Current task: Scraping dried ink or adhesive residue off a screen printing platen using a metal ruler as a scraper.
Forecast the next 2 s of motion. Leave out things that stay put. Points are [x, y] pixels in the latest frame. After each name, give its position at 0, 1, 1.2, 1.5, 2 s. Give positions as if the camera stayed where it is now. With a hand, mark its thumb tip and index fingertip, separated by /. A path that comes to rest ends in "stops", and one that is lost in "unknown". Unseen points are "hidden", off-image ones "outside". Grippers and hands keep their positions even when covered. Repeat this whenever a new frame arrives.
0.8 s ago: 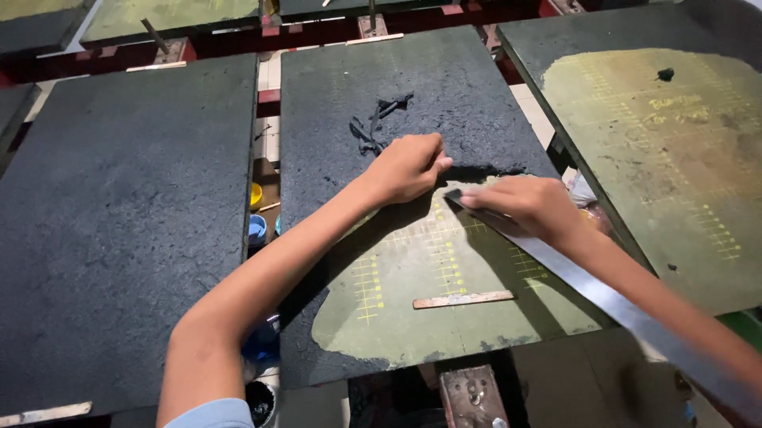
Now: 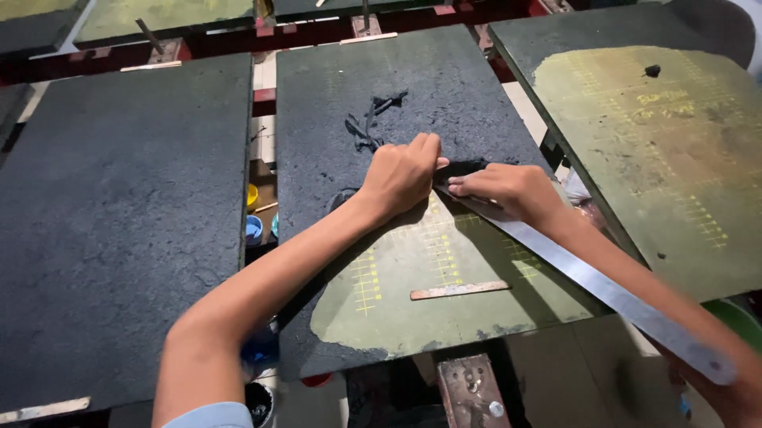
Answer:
long metal ruler: [589, 285] [600, 255] [619, 250] [585, 277] [616, 244]
right hand: [464, 194]/[464, 195] [488, 186]/[484, 187] [519, 180]/[509, 174] [459, 198]/[454, 197] [505, 190]/[504, 182]

